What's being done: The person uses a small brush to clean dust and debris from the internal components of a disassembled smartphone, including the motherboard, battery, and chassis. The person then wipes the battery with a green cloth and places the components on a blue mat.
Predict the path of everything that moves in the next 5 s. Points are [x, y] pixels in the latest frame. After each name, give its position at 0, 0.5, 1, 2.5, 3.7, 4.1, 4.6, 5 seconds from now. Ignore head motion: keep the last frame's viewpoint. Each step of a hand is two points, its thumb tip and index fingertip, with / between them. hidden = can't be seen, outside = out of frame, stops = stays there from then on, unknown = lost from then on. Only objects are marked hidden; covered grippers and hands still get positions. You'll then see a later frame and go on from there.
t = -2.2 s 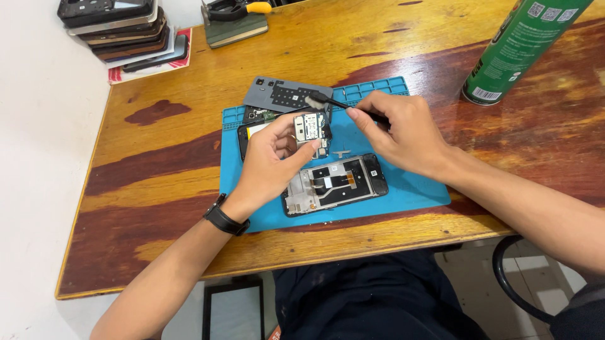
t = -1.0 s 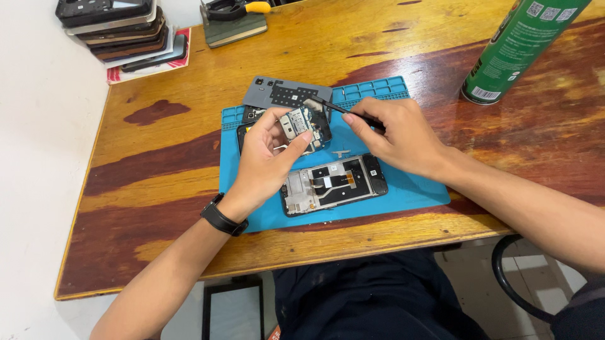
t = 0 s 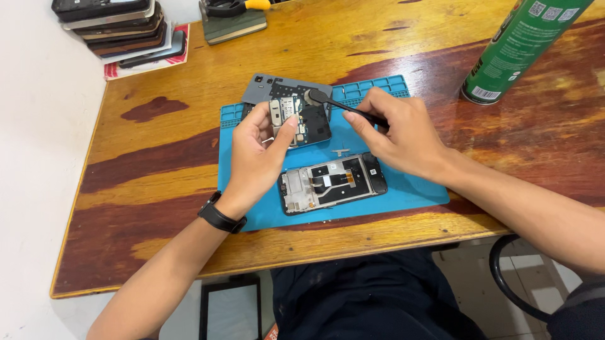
phone motherboard: [286, 118] [307, 136] [315, 144] [318, 147] [318, 148] [318, 148] [305, 134] [318, 137]
left hand: [295, 121]/[296, 112] [317, 140]/[311, 129] [325, 148]/[317, 140] [328, 151]/[322, 141] [327, 154]/[323, 143] [327, 152]/[323, 141] [313, 136]/[308, 126] [312, 156]/[316, 148]
right hand: [349, 117]/[364, 117] [341, 130]/[337, 129] [339, 136]/[337, 139] [341, 136]/[341, 143] [339, 139]/[340, 146] [340, 139]/[340, 145] [340, 141]/[340, 145] [339, 135]/[332, 151]

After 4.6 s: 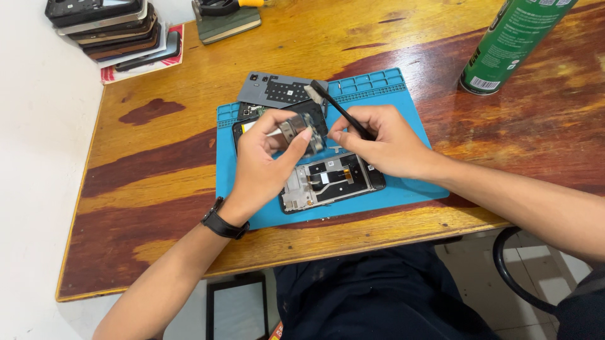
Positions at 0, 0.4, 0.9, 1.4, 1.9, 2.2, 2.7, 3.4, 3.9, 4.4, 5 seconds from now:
phone motherboard: [301, 132] [313, 135] [314, 143] [314, 162] [317, 162] [307, 150] [320, 142] [323, 146] [326, 143] [327, 144] [323, 139]
black cleaning brush: [341, 110] [337, 114] [339, 118] [339, 131] [340, 120] [344, 109] [347, 104] [338, 126] [329, 146] [326, 157] [345, 121]
left hand: [308, 135]/[304, 124] [308, 155]/[311, 147] [311, 161]/[316, 139] [321, 160]/[318, 129] [330, 179]/[306, 129] [314, 151]/[305, 147] [305, 130]/[314, 133] [324, 159]/[328, 138] [330, 162]/[334, 139] [331, 164]/[337, 139] [313, 141]/[321, 129]
right hand: [337, 138]/[337, 142] [335, 133]/[329, 149] [332, 146]/[331, 149] [332, 158]/[329, 160] [330, 146]/[332, 149] [335, 139]/[335, 140] [336, 134]/[334, 128] [336, 141]/[337, 127] [341, 151]/[339, 126] [342, 163]/[340, 130] [344, 131]/[339, 131]

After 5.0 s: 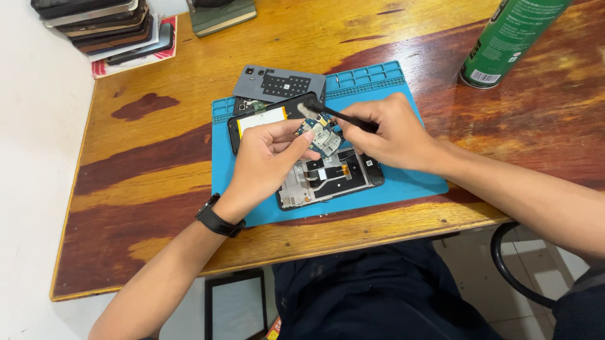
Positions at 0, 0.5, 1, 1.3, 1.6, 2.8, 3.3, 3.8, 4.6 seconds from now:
phone motherboard: [320, 135] [316, 131] [311, 144] [319, 149] [315, 148] [312, 132] [312, 131] [316, 131] [311, 136]
black cleaning brush: [343, 116] [345, 98] [344, 102] [341, 108] [341, 121] [345, 116] [347, 113] stops
left hand: [310, 137]/[318, 124] [304, 132]/[312, 121] [309, 134]/[312, 127] [316, 145]/[316, 131] [314, 144]/[313, 131] [313, 159]/[317, 143] [316, 157]/[320, 145] [315, 155]/[318, 145] [314, 145]/[310, 139]
right hand: [342, 127]/[337, 126] [344, 115]/[340, 112] [351, 118]/[352, 113] [341, 129]/[335, 126] [336, 142]/[332, 136] [339, 127]/[331, 135] [339, 129]/[337, 139] [343, 128]/[335, 134] [335, 123]/[328, 134]

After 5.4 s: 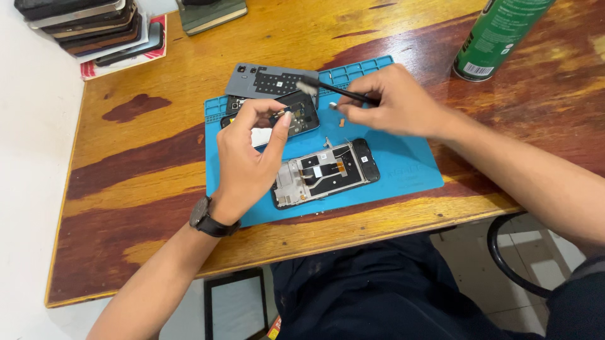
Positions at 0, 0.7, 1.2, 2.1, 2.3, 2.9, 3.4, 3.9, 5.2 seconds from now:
phone motherboard: [291, 119] [297, 117] [305, 115] [310, 119] [309, 120] [306, 126] [278, 108] [263, 101] [285, 110]
black cleaning brush: [342, 92] [353, 78] [336, 89] [349, 87] [348, 88] [335, 112] [320, 118] [319, 110] [321, 109]
tiny black camera module: [333, 105] [350, 118] stops
left hand: [288, 116]/[281, 106] [291, 123]/[281, 111] [290, 121]/[290, 108] [311, 146]/[292, 96] [310, 146]/[292, 96] [298, 128]/[291, 96] [265, 103]/[269, 90] [260, 102]/[263, 80] [271, 103]/[289, 99]
right hand: [343, 112]/[338, 109] [356, 91]/[361, 79] [334, 112]/[336, 115] [338, 102]/[339, 113] [337, 102]/[340, 114] [328, 131]/[328, 134] [329, 124]/[326, 120] [327, 121]/[328, 117] [329, 122]/[330, 123]

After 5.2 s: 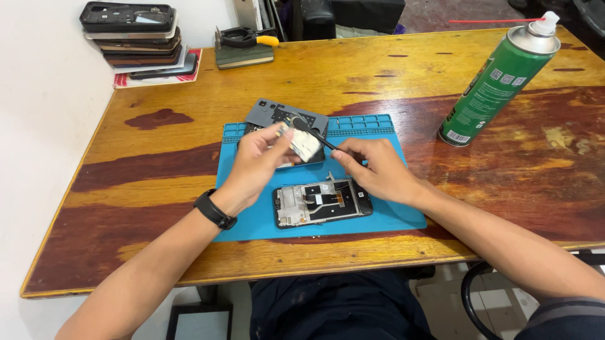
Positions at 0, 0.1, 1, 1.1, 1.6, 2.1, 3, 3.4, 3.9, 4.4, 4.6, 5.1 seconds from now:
phone motherboard: [300, 141] [287, 123] [259, 99] [252, 96] [318, 139] [353, 125] [352, 136] stops
black cleaning brush: [329, 144] [327, 146] [338, 131] [340, 126] [348, 153] [370, 105] [364, 117] [361, 121] [362, 124] [362, 124] [363, 124] [366, 117]
white phone battery with yellow edges: [276, 159] [276, 159] [276, 159] [276, 159] [276, 159] [267, 154] [270, 158] [279, 145] [288, 141] [295, 153] [304, 163] [302, 154]
left hand: [290, 133]/[304, 133] [274, 119]/[289, 119] [235, 99]/[255, 98] [226, 96]/[246, 92] [299, 143]/[305, 132] [272, 177]/[258, 144] [275, 166]/[268, 150] [284, 149]/[268, 135] [280, 150]/[279, 149] [288, 173]/[269, 184] [301, 182]/[303, 184] [292, 173]/[303, 177]
right hand: [335, 155]/[335, 157] [333, 158]/[335, 158] [346, 141]/[348, 147] [346, 136]/[349, 139] [337, 160]/[339, 154] [368, 113]/[372, 115] [370, 127]/[377, 127] [368, 131]/[375, 130] [367, 133]/[376, 129] [366, 134]/[376, 128] [366, 134]/[376, 127] [368, 124]/[379, 123]

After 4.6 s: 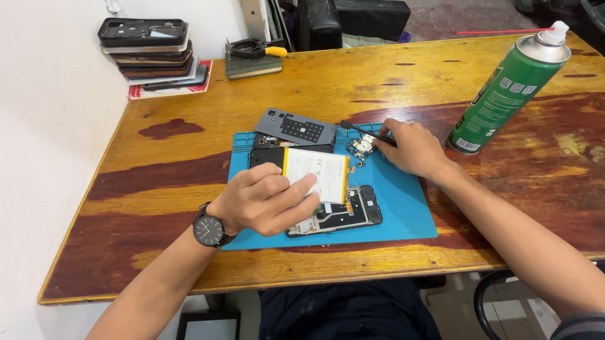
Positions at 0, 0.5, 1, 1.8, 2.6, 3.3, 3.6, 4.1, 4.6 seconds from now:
black cleaning brush: [371, 133] [374, 126] [381, 153] [367, 127] [370, 138] stops
white phone battery with yellow edges: [315, 176] [313, 167] [323, 168] [281, 147] [311, 165] [315, 191] [319, 188] stops
left hand: [310, 191]/[312, 194] [302, 182]/[312, 186] [320, 183]/[329, 177] [281, 131]/[290, 137] [318, 164]/[318, 158] [322, 177]/[328, 169] [322, 177]/[327, 169] stops
right hand: [374, 142]/[384, 136] [376, 133]/[387, 132] [346, 168]/[354, 176] [374, 131]/[376, 128] [345, 177]/[347, 174] [334, 181]/[339, 178] [331, 193]/[337, 187] [330, 192]/[334, 186] [329, 196]/[328, 186]

